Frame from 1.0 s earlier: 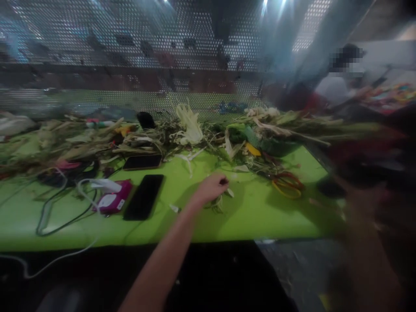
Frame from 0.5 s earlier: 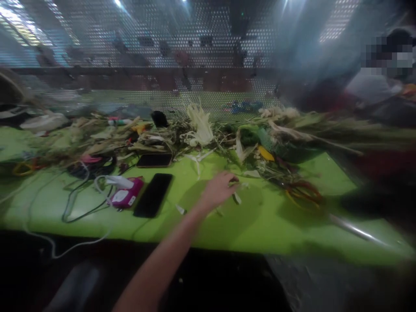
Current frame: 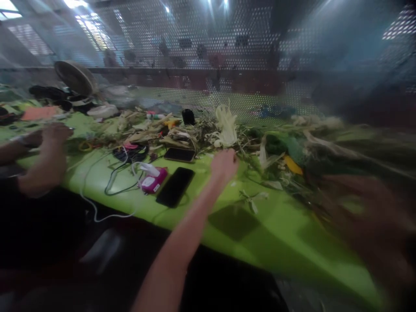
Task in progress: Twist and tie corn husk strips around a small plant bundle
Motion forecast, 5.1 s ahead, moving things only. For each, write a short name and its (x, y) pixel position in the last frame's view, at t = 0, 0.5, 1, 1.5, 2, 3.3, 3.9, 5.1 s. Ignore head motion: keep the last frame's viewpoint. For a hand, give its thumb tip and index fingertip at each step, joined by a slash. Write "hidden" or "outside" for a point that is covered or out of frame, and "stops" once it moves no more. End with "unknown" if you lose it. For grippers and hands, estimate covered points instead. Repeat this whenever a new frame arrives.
long pale corn husk strip: (228, 156) (229, 155) (273, 157) (302, 176) (292, 169) (271, 166) (267, 162) (261, 162)
left hand: (237, 161)/(235, 161) (221, 159)/(221, 162) (258, 172)/(254, 174) (275, 189)/(273, 192) (281, 194)/(280, 198) (277, 183)/(273, 183) (276, 184)/(269, 185) (279, 188)/(272, 187)
right hand: (314, 189)/(316, 176) (281, 190)/(275, 183) (279, 187)/(275, 183) (277, 188)/(273, 186) (283, 187)/(282, 197) (276, 189)/(280, 187) (275, 190)/(276, 191) (278, 191)/(277, 190)

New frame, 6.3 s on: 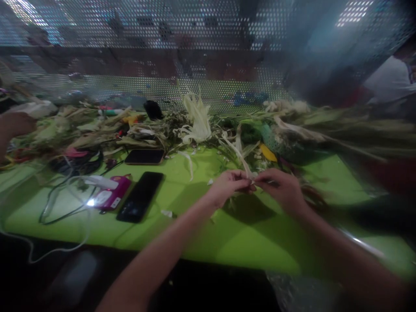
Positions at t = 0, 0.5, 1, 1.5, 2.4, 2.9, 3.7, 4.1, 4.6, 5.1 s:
long pale corn husk strip: (241, 159) (250, 161) (245, 159) (247, 160) (250, 159) (246, 161) (249, 161) (245, 161) (256, 159) (247, 160)

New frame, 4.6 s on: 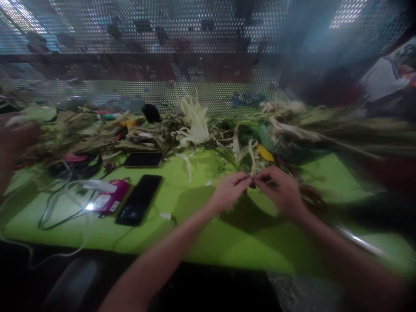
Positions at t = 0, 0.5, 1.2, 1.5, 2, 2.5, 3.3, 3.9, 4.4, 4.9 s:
long pale corn husk strip: (253, 159) (245, 160) (255, 159) (255, 160) (267, 167) (268, 172) (262, 170) (253, 163) (263, 175) (232, 148)
left hand: (252, 180)/(254, 187) (250, 178)/(249, 187) (253, 180)/(251, 186) (251, 180)/(247, 187) (253, 178)/(251, 180) (250, 177)/(249, 178) (246, 173)/(245, 174) (240, 169)/(238, 171) (248, 178)/(246, 179) (221, 157)/(221, 159)
right hand: (257, 181)/(257, 182) (255, 182)/(252, 181) (256, 180)/(256, 181) (254, 178)/(257, 176) (255, 176)/(256, 179) (252, 179)/(253, 180) (264, 168)/(265, 173) (255, 173)/(256, 171) (252, 178)/(253, 179) (261, 172)/(261, 169)

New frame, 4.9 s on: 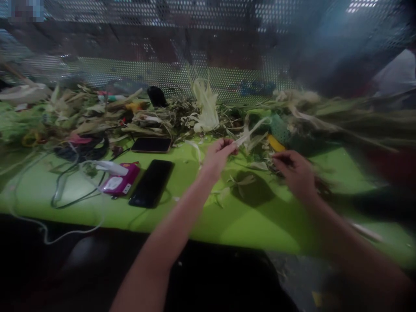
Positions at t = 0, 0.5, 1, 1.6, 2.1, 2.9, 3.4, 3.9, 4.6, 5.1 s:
long pale corn husk strip: (247, 135) (229, 127) (225, 133) hidden hidden (228, 136) (234, 136) (243, 136) (251, 142) (240, 133)
curved pale corn husk strip: (198, 151) (198, 151) (198, 151) (198, 151) (192, 144) (244, 142) (263, 156) (255, 144) (261, 143) hidden
left hand: (235, 145)/(235, 146) (221, 137)/(220, 138) (219, 141)/(218, 142) (230, 155)/(233, 155) (231, 158)/(232, 152) (221, 145)/(219, 145) (227, 146)/(226, 146) (233, 147)/(231, 149) (239, 151)/(238, 152) (234, 142)/(232, 145)
right hand: (274, 161)/(274, 158) (288, 167)/(286, 165) (257, 150)/(249, 141) (234, 139)/(230, 133) (201, 150)/(201, 150) (243, 144)/(251, 146) (255, 143)/(259, 147) (255, 147)/(259, 140) (249, 147)/(248, 146) (310, 185)/(304, 181)

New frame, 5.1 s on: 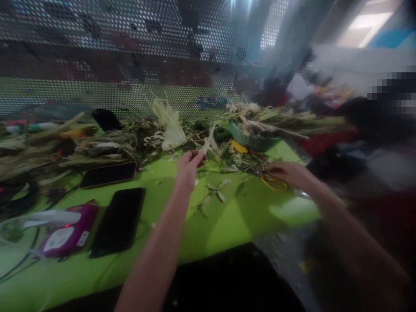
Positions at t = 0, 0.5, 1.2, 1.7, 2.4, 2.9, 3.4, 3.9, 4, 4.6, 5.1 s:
long pale corn husk strip: (207, 144) (212, 143) (221, 146) (222, 147) (216, 157) (220, 158) (221, 159) (224, 158) (227, 157) (227, 156) (218, 163)
yellow-handled scissors: (272, 179) (274, 183) (246, 177) (242, 176) (268, 182) (277, 175) stops
small leafy plant bundle: (213, 192) (213, 192) (213, 192) (213, 192) (213, 192) (213, 192) (213, 192) (216, 183) (220, 175) (219, 165) (222, 162)
left hand: (204, 153)/(204, 156) (209, 153)/(207, 157) (216, 156)/(215, 160) (218, 157)/(216, 161) (219, 158)/(218, 159) (222, 159)/(220, 163) (214, 180)/(214, 179) (216, 185)/(217, 181) (219, 179)/(218, 172) (218, 163)/(214, 165) (223, 166)/(218, 163)
right hand: (271, 174)/(266, 172) (271, 187)/(266, 176) (236, 181)/(233, 172) (230, 179)/(232, 178) (266, 178)/(261, 171) (224, 160)/(223, 160) (235, 158)/(234, 159) (236, 160)/(236, 160) (237, 160)/(237, 160) (238, 156)/(237, 157) (229, 164)/(230, 164)

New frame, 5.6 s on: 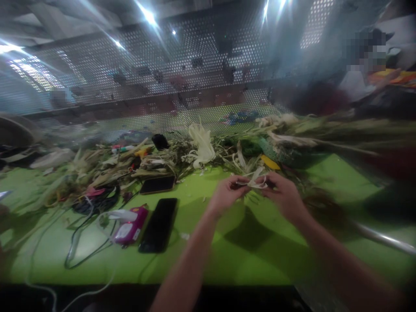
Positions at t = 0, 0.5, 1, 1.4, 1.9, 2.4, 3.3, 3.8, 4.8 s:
long pale corn husk strip: (250, 184) (260, 184) (260, 182) (261, 178) (260, 179) (258, 182) hidden hidden hidden
small leafy plant bundle: (252, 182) (253, 184) (255, 186) (255, 186) (256, 187) (255, 188) (214, 169) (200, 168) (226, 171)
left hand: (254, 188)/(251, 184) (256, 186)/(253, 185) (253, 185)/(251, 186) (254, 186)/(251, 186) (256, 187)/(252, 187) (252, 188)/(250, 187) (216, 167)/(212, 167) (205, 165)/(203, 164) (231, 175)/(229, 173)
right hand: (258, 188)/(256, 185) (257, 187)/(258, 189) (258, 185)/(261, 190) (258, 182)/(260, 185) (258, 183)/(261, 188) (252, 184)/(255, 186) (261, 190)/(265, 193) (248, 188)/(247, 188) (255, 166)/(254, 161)

